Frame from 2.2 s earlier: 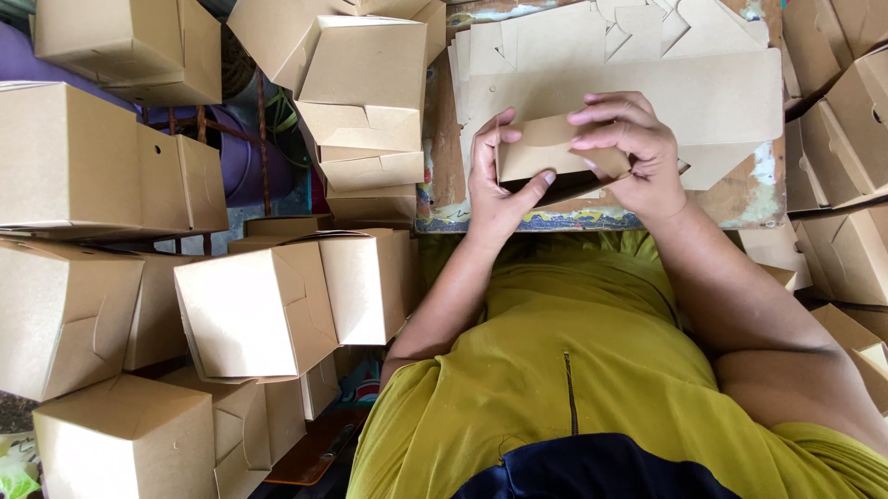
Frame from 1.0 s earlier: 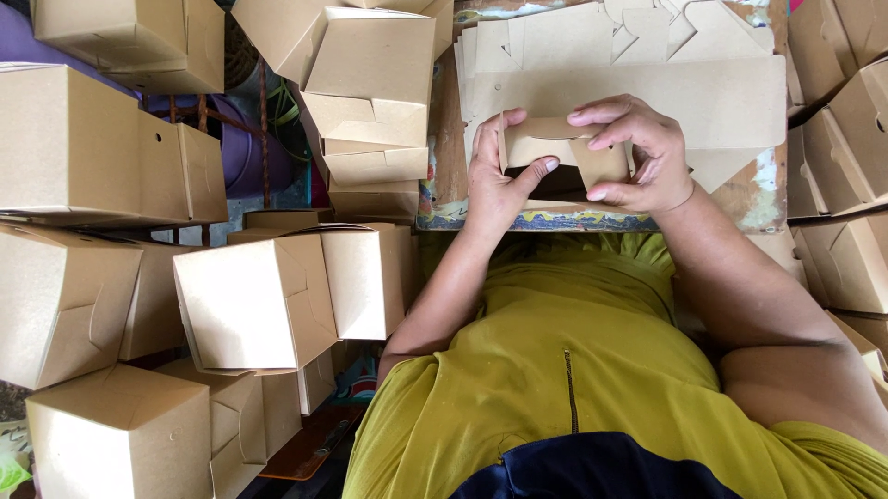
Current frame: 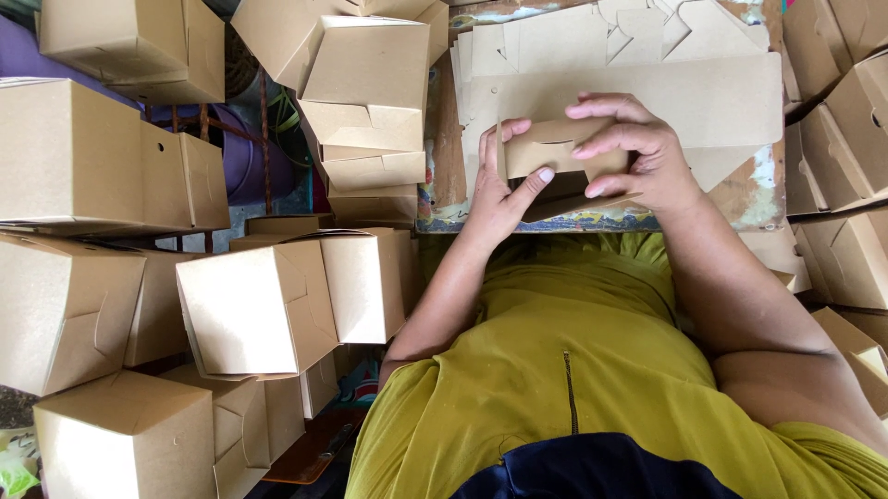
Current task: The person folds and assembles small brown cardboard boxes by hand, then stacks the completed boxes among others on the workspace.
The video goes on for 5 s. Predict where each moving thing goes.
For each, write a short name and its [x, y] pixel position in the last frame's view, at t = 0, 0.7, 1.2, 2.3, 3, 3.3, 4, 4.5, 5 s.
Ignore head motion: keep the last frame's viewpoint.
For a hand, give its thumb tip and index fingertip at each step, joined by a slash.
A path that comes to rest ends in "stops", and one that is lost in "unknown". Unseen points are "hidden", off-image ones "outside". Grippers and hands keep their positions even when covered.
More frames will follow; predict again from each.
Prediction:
small brown cardboard box: [565, 161] [568, 160] [568, 163] [564, 162] [565, 153] [571, 154] [570, 156] [573, 150] [584, 150]
left hand: [550, 168]/[526, 124] [548, 170]/[532, 130] [530, 165]/[514, 119] [552, 191]/[544, 159] [546, 184]/[528, 165] [539, 179]/[533, 167] [555, 203]/[539, 165] [528, 179]/[531, 152] [599, 214]/[557, 135]
right hand: [587, 193]/[579, 153] [583, 162]/[585, 138] [575, 177]/[577, 147] [571, 173]/[575, 143] [582, 140]/[595, 127] [583, 146]/[598, 129] [660, 129]/[593, 134] [630, 141]/[610, 90] [614, 82]/[586, 85]

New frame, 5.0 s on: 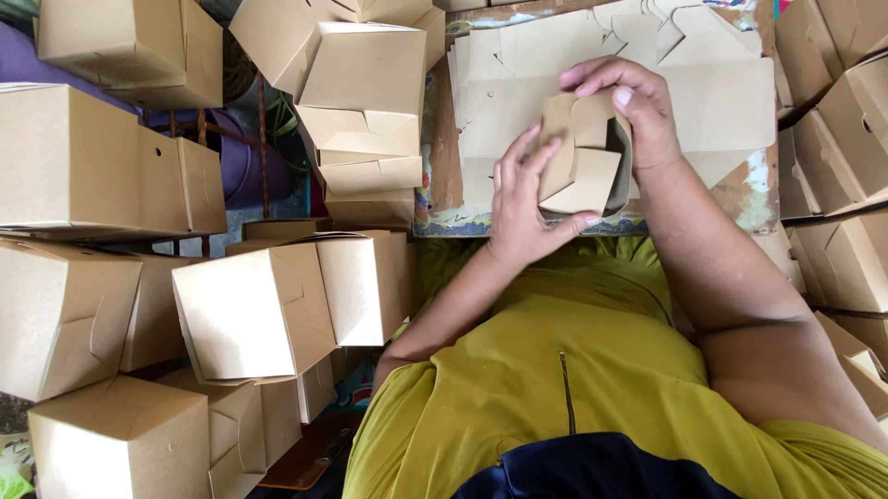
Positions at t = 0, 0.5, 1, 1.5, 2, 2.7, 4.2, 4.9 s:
small brown cardboard box: [583, 152] [582, 150] [574, 167] [566, 175] [564, 164] [553, 159] [545, 183] [544, 176]
left hand: [597, 216]/[556, 138] [603, 211]/[568, 133] [583, 237]/[565, 130] [574, 247]/[564, 143] [577, 229]/[549, 130] [575, 228]/[520, 118] [520, 156]/[533, 131] [581, 232]/[531, 137]
right hand: [612, 85]/[583, 88] [598, 125]/[595, 107] [598, 121]/[583, 100] [573, 119]/[544, 102] [584, 183]/[612, 196] [570, 182]/[574, 152] [559, 166]/[545, 135] [562, 160]/[553, 158]

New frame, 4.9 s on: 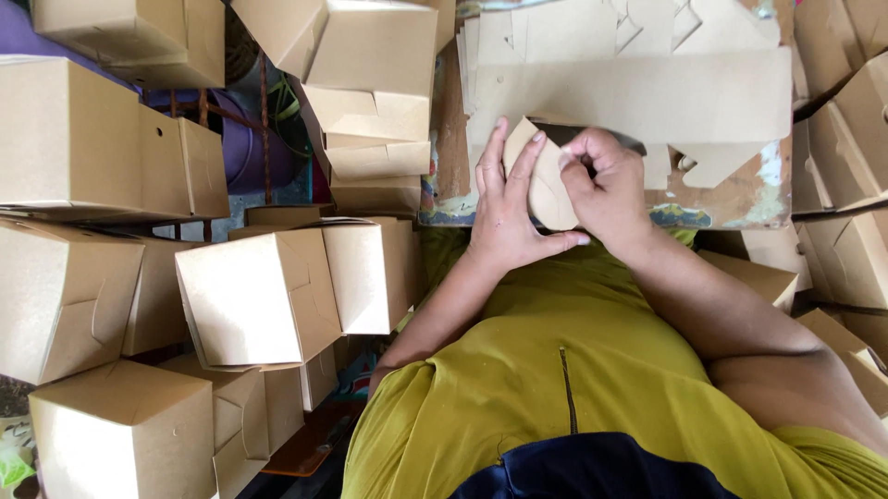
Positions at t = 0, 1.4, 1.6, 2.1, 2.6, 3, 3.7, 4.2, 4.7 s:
small brown cardboard box: [551, 175] [562, 189] [563, 190] [561, 176] [555, 170] [571, 181] [575, 192] [575, 198] [580, 208]
left hand: [587, 233]/[539, 134] [572, 245]/[543, 151] [575, 243]/[543, 151] [581, 235]/[518, 133] [574, 222]/[515, 126] [538, 219]/[509, 133] [536, 219]/[524, 137] [516, 208]/[523, 137] [517, 216]/[535, 145]
right hand: [569, 157]/[560, 156] [577, 168]/[581, 170] [569, 168]/[576, 173] [556, 167]/[540, 110] [578, 158]/[557, 104] [605, 183]/[567, 135] [585, 178]/[547, 144] [598, 202]/[554, 145] [610, 197]/[559, 154]

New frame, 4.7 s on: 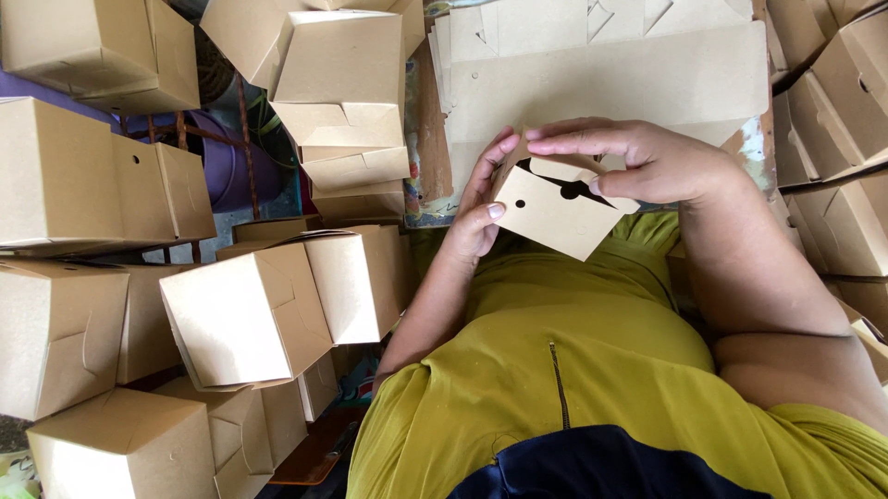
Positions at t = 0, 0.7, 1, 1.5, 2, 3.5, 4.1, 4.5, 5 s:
small brown cardboard box: [559, 198] [532, 164] [538, 147] [526, 178] [516, 187] [535, 191] [536, 184] [536, 175] [578, 39]
left hand: [498, 211]/[512, 137] [513, 182]/[500, 141] [579, 214]/[492, 138] [514, 192]/[456, 135] [495, 187]/[480, 138] [511, 180]/[484, 134] [517, 176]/[496, 128] [466, 179]/[456, 150] [533, 177]/[477, 117]
right hand: [586, 185]/[531, 146] [548, 161]/[537, 84] [556, 143]/[564, 63] [529, 169]/[528, 136] [504, 189]/[496, 175] [513, 164]/[512, 155] [524, 154]/[529, 153] [557, 138]/[548, 74] [617, 43]/outside

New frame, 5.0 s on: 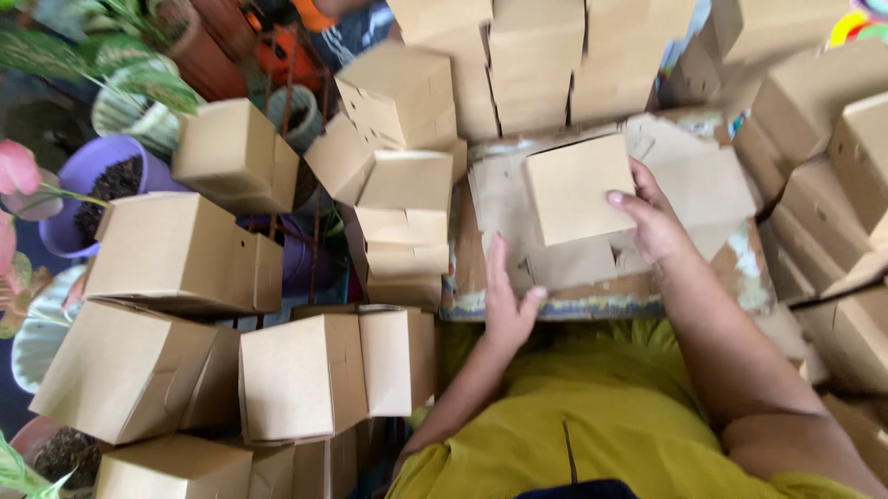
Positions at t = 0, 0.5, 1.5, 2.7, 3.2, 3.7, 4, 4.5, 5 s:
small brown cardboard box: [580, 187] [574, 181] [573, 183] [587, 217] [452, 243] [297, 272] [192, 292] [145, 336] [145, 336]
left hand: [548, 285]/[503, 237] [572, 292]/[550, 251] [563, 291]/[558, 277] [573, 298]/[560, 280] [564, 288]/[549, 264] [582, 276]/[569, 252] [588, 277]/[577, 257] [584, 278]/[577, 270] [599, 269]/[591, 253]
right hand: [609, 192]/[616, 151] [599, 187]/[618, 148] [598, 189]/[613, 149] [617, 209]/[593, 183] unknown

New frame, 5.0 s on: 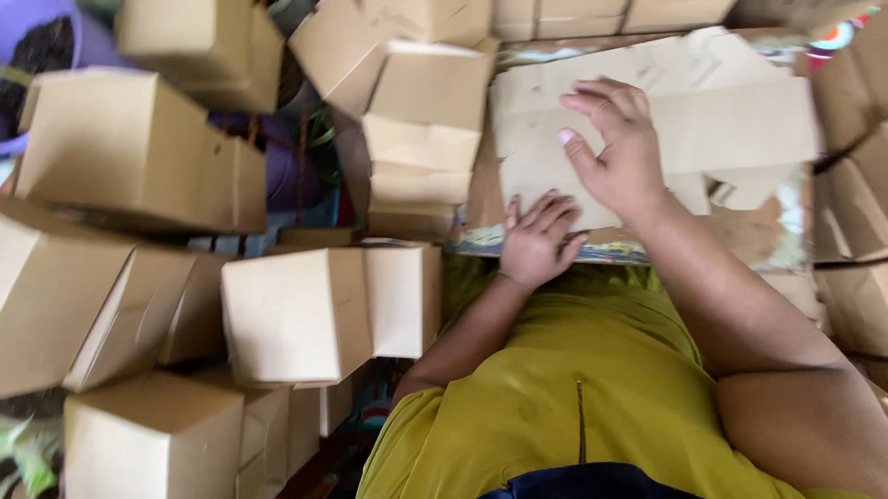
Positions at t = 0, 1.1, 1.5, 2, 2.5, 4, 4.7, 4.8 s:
flat die-cut cardboard box blank: [659, 132] [659, 132] [659, 132] [673, 120] [667, 124] [672, 119] stops
left hand: [584, 232]/[577, 212] [599, 227]/[582, 182] [597, 226]/[587, 190] [597, 222]/[580, 190] [590, 221]/[574, 188] [588, 220]/[556, 176] stops
right hand: [563, 136]/[565, 101] [627, 173]/[649, 123] [627, 171]/[646, 122] [623, 214]/[629, 151] [624, 212]/[625, 160] [674, 143]/[659, 142] [680, 141]/[668, 149] [678, 141]/[668, 150]

